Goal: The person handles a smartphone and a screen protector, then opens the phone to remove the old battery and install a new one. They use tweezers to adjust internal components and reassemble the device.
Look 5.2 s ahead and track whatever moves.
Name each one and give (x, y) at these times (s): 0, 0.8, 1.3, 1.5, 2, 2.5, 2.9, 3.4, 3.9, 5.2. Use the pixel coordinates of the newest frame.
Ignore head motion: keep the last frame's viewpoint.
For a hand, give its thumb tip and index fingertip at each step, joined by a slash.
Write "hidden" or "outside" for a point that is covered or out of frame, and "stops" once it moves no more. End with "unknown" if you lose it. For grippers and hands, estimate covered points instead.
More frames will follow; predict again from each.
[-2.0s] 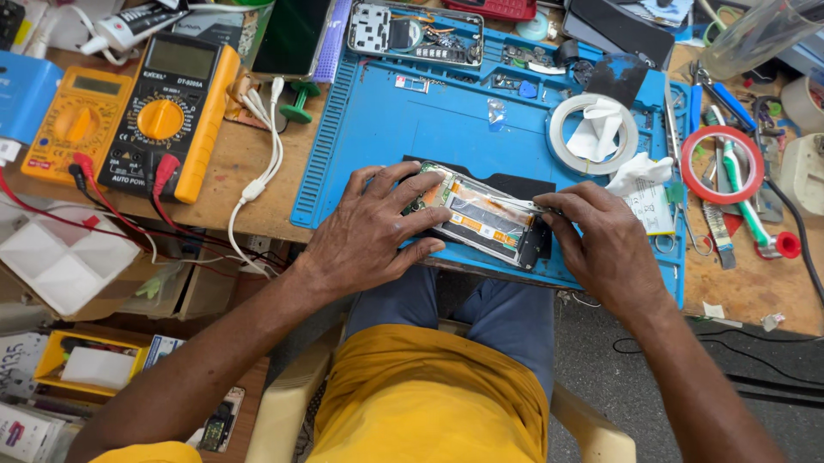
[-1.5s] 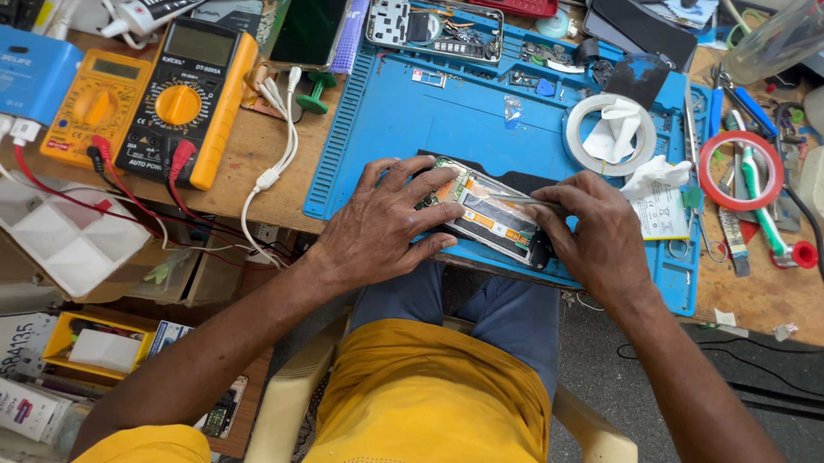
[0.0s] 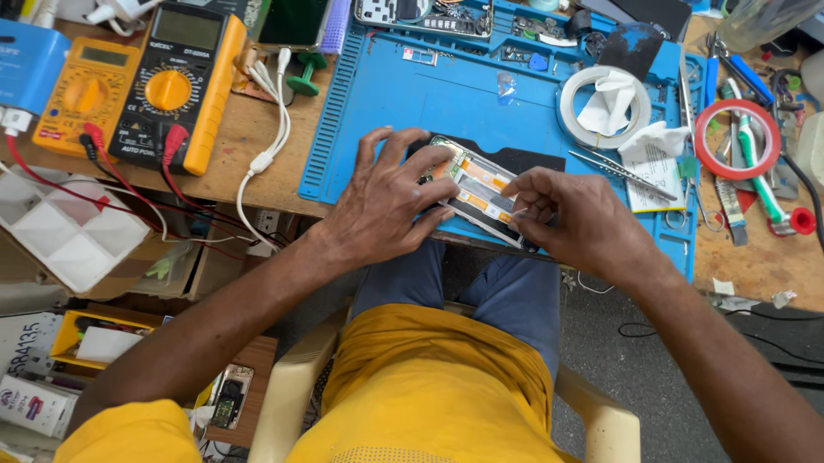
opened smartphone: (479, 193) (496, 181) (495, 177) (496, 171) (497, 170) (496, 170) (507, 173) (508, 175) (483, 171) (450, 167)
white phone battery: (654, 183) (654, 183) (654, 183) (654, 183) (654, 183) (654, 183) (673, 176) (675, 178) (779, 106) (493, 175)
left hand: (449, 218)/(449, 193) (469, 204)/(469, 174) (468, 199)/(462, 184) (469, 194)/(465, 185) (471, 190)/(467, 191) (477, 192)/(475, 189) (476, 199)/(482, 185) (454, 177)/(465, 139) (428, 183)/(433, 125) (433, 195)/(431, 121)
right hand: (513, 221)/(513, 198) (525, 195)/(513, 179) (524, 204)/(515, 188) (526, 211)/(515, 194) (526, 217)/(503, 180) (519, 217)/(499, 196) (647, 165)/(668, 133) (688, 173)/(726, 108) (763, 123)/(777, 82) (498, 161)/(492, 143)

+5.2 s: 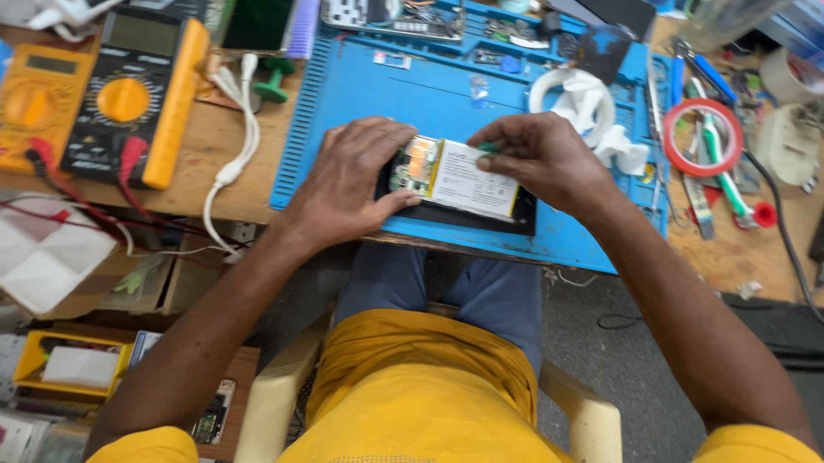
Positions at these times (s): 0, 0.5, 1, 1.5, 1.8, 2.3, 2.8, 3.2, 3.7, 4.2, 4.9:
opened smartphone: (431, 172) (433, 172) (434, 171) (437, 170) (440, 168) (472, 179) (461, 178) (449, 177) (439, 177) (437, 181) (436, 183)
white phone battery: (475, 180) (474, 181) (474, 175) (473, 179) (470, 177) (488, 184) (476, 180) (461, 179) (448, 191) stops
left hand: (416, 201)/(410, 127) (411, 200)/(403, 126) (412, 200)/(407, 131) (412, 200)/(407, 129) (413, 197)/(410, 126) (457, 229)/(467, 171) (425, 196)/(433, 131) (425, 208)/(430, 154) (423, 202)/(417, 145) (422, 204)/(415, 141) (418, 212)/(424, 162)
right hand: (479, 165)/(472, 147) (479, 169)/(471, 144) (485, 160)/(470, 143) (485, 173)/(473, 149) (480, 176)/(472, 151) (480, 239)/(490, 196) (494, 258)/(507, 204) (463, 214)/(475, 163) (442, 172)/(437, 155) (455, 175)/(438, 161) (472, 170)/(439, 157)

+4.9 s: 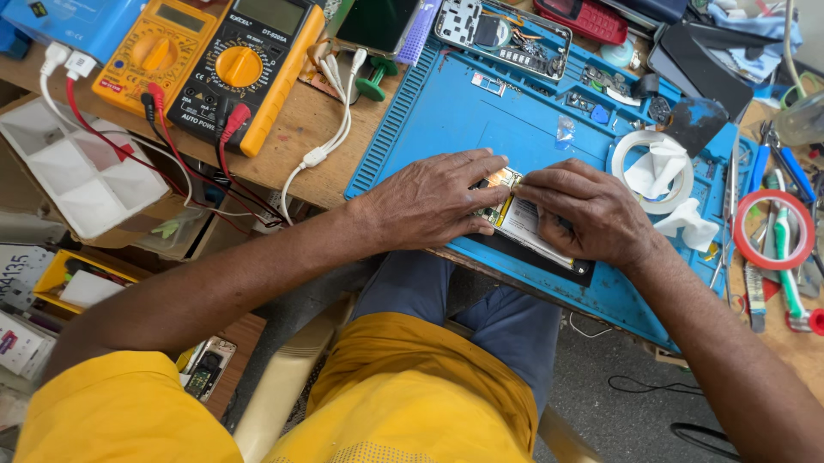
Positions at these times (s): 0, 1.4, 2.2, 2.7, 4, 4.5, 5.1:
opened smartphone: (512, 212) (513, 205) (513, 208) (518, 217) (534, 226) (527, 229) (520, 211)
white phone battery: (525, 225) (530, 220) (530, 221) (532, 231) (547, 235) (539, 238) (542, 218)
phone inner frame with black plate: (502, 39) (502, 39) (502, 39) (502, 39) (502, 39) (502, 39) (532, 18)
left hand: (486, 235)/(506, 190) (485, 226)/(494, 175) (487, 226)/(494, 174) (484, 229)/(501, 172) (522, 232)/(549, 192) (524, 233)/(549, 196) (498, 20)/(522, 13)
right hand: (547, 209)/(519, 188) (544, 201)/(517, 184) (520, 193)/(516, 182) (537, 214)/(517, 197) (538, 258)/(558, 206) (553, 252)/(549, 222) (640, 250)/(660, 226)

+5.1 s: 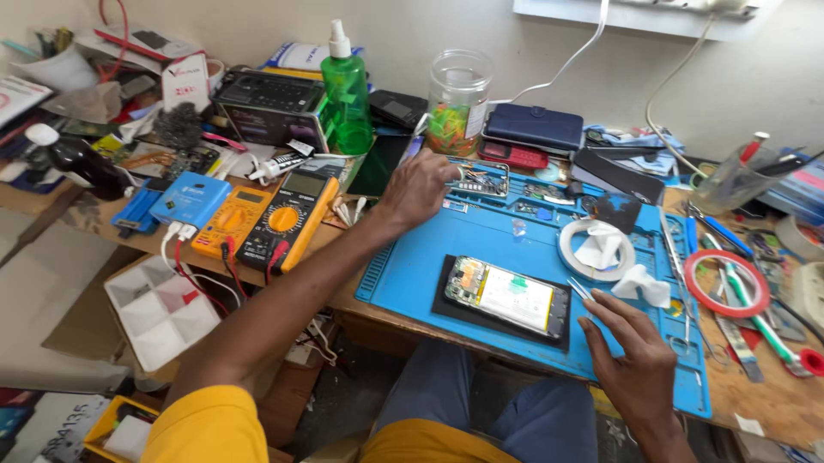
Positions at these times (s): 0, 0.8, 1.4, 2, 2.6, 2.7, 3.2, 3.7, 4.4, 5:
opened smartphone: (506, 297) (506, 297) (506, 297) (506, 297) (506, 297) (506, 297) (506, 297) (506, 297) (477, 302) (481, 301)
phone inner frame with black plate: (469, 177) (492, 177) (523, 261) (506, 285) (477, 277) (475, 279) (474, 295) stops
left hand: (441, 183)/(455, 177) (456, 208)/(459, 206) (476, 287)/(488, 273) (450, 250)/(468, 244) (447, 287)/(454, 271) (444, 294)/(450, 277) (441, 309)/(445, 289) (438, 311)/(436, 284) (445, 311)/(460, 292) (442, 310)/(466, 300)
right hand: (587, 322)/(592, 299) (594, 321)/(603, 295) (595, 294)/(585, 277) (568, 312)/(566, 300) (480, 293)/(490, 283) (481, 294)/(491, 284) (476, 313)/(476, 295) (484, 309)/(483, 280) (490, 313)/(489, 279) (493, 313)/(491, 280)

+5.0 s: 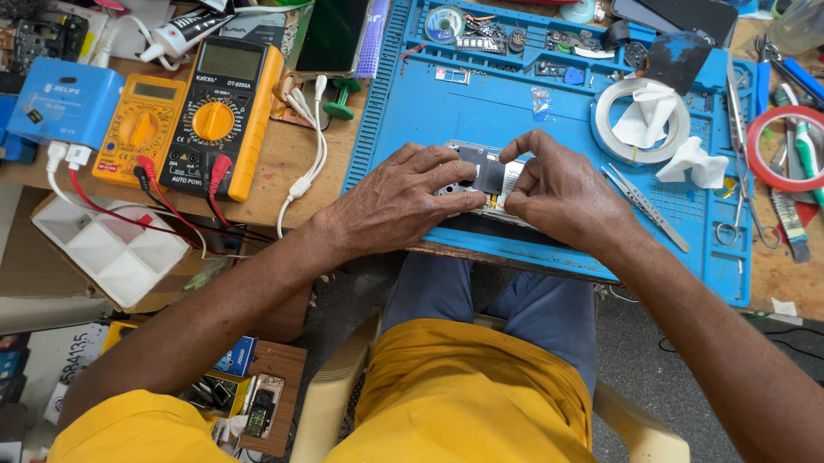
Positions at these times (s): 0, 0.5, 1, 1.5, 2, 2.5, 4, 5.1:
opened smartphone: (497, 190) (498, 192) (507, 200) (517, 194) (525, 182) (534, 152) (545, 202) (562, 149)
white phone battery: (512, 177) (512, 177) (512, 177) (512, 177) (553, 198) hidden (552, 247) hidden
phone inner frame with black plate: (494, 180) (496, 181) (501, 194) (514, 193) (520, 181) (531, 155) (544, 203) (583, 143)
left hand: (451, 210)/(482, 195) (447, 211)/(487, 199) (456, 218)/(491, 187) (450, 222)/(478, 137) (452, 218)/(432, 163) (525, 190)/(473, 126) (493, 160)/(525, 164) (555, 147)/(581, 129)
right hand: (516, 207)/(511, 163) (512, 206)/(512, 166) (517, 213)/(525, 157) (562, 258)/(561, 169) (575, 244)/(558, 149) (579, 233)/(573, 158) (577, 141)/(573, 148) (620, 160)/(634, 135)

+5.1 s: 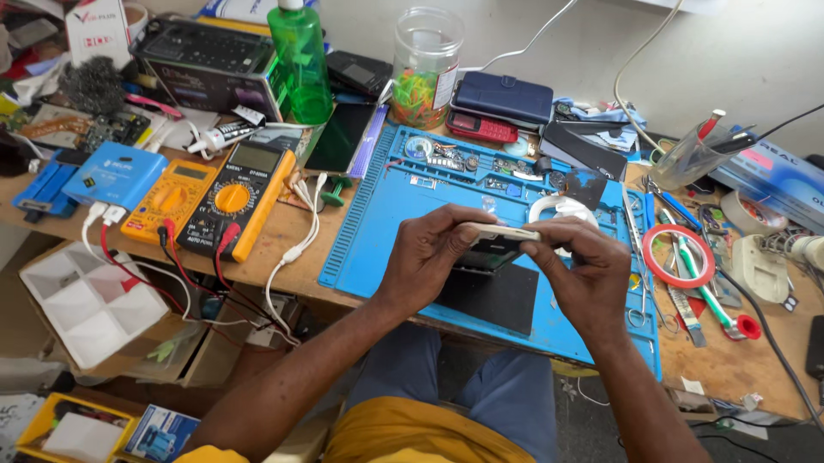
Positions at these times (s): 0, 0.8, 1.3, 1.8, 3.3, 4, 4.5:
opened smartphone: (493, 244) (492, 258) (490, 266) (489, 269) (489, 277) (485, 262) (479, 251)
metal tweezers: (559, 289) (559, 289) (583, 292) (626, 323) (586, 348) (627, 305) hidden
phone inner frame with black plate: (496, 233) (492, 253) (491, 263) (489, 267) (489, 274) (485, 260) (480, 247)
left hand: (473, 230)/(492, 222) (495, 269)/(501, 245) (493, 270)/(494, 253) (507, 284)/(508, 259) (507, 291)/(510, 268) (501, 273)/(502, 256) (497, 261)/(496, 244)
right hand: (524, 248)/(530, 231) (519, 275)/(530, 249) (584, 291)/(590, 280) (636, 303)/(627, 279) (546, 308)/(550, 285) (593, 269)/(578, 268) (520, 263)/(525, 242)

